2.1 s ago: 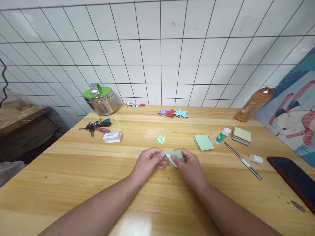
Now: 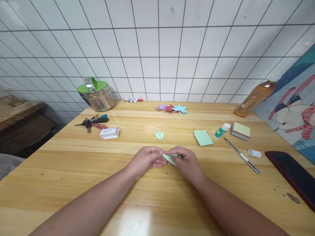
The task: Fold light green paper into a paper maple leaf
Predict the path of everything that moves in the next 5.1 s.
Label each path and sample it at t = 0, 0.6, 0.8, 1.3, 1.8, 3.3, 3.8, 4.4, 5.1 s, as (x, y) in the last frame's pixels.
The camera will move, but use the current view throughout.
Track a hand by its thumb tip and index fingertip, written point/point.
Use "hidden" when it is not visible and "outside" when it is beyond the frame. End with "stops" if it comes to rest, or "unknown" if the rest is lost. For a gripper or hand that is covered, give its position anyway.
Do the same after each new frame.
light green origami paper: (170, 159) (170, 158) (170, 159) (170, 160) (171, 162) (170, 160) (171, 156) (173, 153) (177, 148)
left hand: (165, 150)/(166, 154) (164, 151)/(166, 157) (165, 152)/(166, 156) (164, 155)/(165, 161) (166, 156)/(166, 160) (163, 152)/(164, 156) (165, 151)/(165, 154) (164, 155)/(162, 162) (163, 148)/(165, 153)
right hand: (172, 155)/(166, 154) (173, 155)/(166, 155) (173, 156)/(167, 156) (170, 154)/(167, 158) (169, 155)/(167, 160) (173, 154)/(172, 159) (171, 154)/(171, 144) (172, 151)/(172, 154) (178, 145)/(179, 150)

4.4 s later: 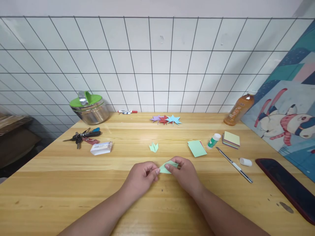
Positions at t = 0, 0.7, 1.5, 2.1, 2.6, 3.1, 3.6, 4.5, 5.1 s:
light green origami paper: (168, 167) (172, 161) (165, 171) (159, 168) (160, 169) (162, 172) (161, 173) (165, 182) (164, 177)
left hand: (159, 170)/(157, 178) (158, 163)/(160, 167) (157, 165)/(157, 165) (161, 166)/(162, 171) (160, 166)/(161, 173) (166, 175)/(165, 176) (166, 177)/(164, 182) (165, 185)/(160, 192) (166, 181)/(162, 187)
right hand: (167, 165)/(167, 168) (172, 158)/(174, 163) (169, 166)/(167, 170) (170, 172)/(162, 165) (171, 171)/(161, 166) (164, 169)/(166, 175) (163, 172)/(163, 169) (166, 166)/(169, 171) (166, 167)/(165, 169)

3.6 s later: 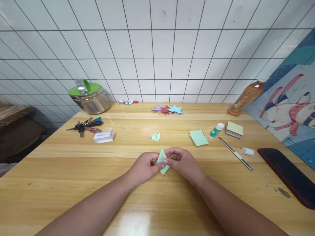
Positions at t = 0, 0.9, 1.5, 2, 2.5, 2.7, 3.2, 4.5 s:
light green origami paper: (163, 161) (167, 168) (165, 164) (165, 161) (160, 154) (162, 151) (163, 150) (164, 153)
left hand: (167, 164)/(165, 169) (166, 171)/(161, 177) (167, 167)/(163, 173) (167, 164)/(165, 168) (161, 154)/(160, 160) (161, 154)/(161, 162) (164, 157)/(163, 165) (165, 163)/(162, 168)
right hand: (164, 159)/(165, 157) (168, 154)/(170, 159) (167, 154)/(167, 157) (169, 154)/(168, 150) (166, 163)/(161, 161) (168, 160)/(165, 160) (167, 156)/(169, 158) (168, 157)/(171, 160)

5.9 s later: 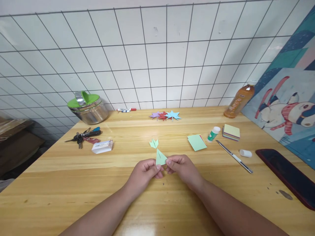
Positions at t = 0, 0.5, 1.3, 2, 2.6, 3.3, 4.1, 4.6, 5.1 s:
light green origami paper: (161, 158) (158, 159) (159, 163) (158, 165) (161, 163) (169, 153) (166, 164) (165, 168) (162, 163)
left hand: (163, 166)/(164, 171) (161, 166)/(161, 172) (164, 170)/(164, 175) (163, 169)/(163, 174) (163, 169)/(164, 174) (152, 155)/(163, 163) (164, 169)/(166, 178) (164, 167)/(162, 170) (160, 164)/(162, 165)
right hand: (166, 161)/(163, 167) (166, 161)/(163, 162) (165, 165)/(167, 168) (164, 166)/(163, 169) (163, 166)/(165, 168) (171, 155)/(175, 162) (163, 168)/(166, 170) (164, 171)/(171, 173) (165, 162)/(165, 163)

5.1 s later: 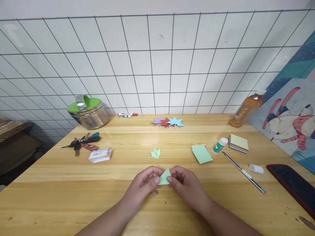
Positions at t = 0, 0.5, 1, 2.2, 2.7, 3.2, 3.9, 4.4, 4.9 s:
light green origami paper: (165, 178) (164, 176) (169, 183) (166, 180) (163, 185) (165, 178) (166, 174) (162, 175) (162, 176)
left hand: (163, 180)/(165, 180) (166, 184)/(167, 189) (167, 187)/(166, 185) (161, 173)/(161, 179) (165, 183)/(162, 168) (163, 180)/(166, 179) (166, 182)/(168, 179) (165, 181)/(166, 180) (165, 182)/(166, 181)
right hand: (168, 177)/(168, 177) (171, 174)/(174, 182) (168, 188)/(166, 167) (174, 174)/(170, 181) (170, 183)/(167, 185) (171, 177)/(168, 178) (169, 181)/(166, 168) (170, 178)/(172, 178) (168, 176)/(169, 180)

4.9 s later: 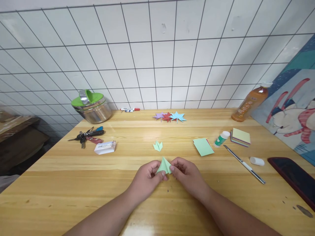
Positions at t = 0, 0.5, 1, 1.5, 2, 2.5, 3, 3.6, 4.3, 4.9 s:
light green origami paper: (164, 167) (166, 167) (166, 168) (169, 180) (168, 171) (170, 177) (169, 178) (168, 180) (170, 179) (170, 178)
left hand: (167, 172)/(168, 171) (167, 170)/(169, 175) (169, 173)/(168, 180) (169, 182)/(167, 188) (167, 171)/(165, 176) (169, 175)/(169, 179) (167, 171)/(167, 180) stops
right hand: (170, 167)/(171, 170) (171, 168)/(175, 173) (170, 171)/(173, 175) (171, 170)/(175, 176) (176, 164)/(180, 172) (171, 170)/(170, 171) (173, 172)/(168, 173) (173, 173)/(167, 177) (169, 170)/(170, 179) (169, 171)/(170, 176)

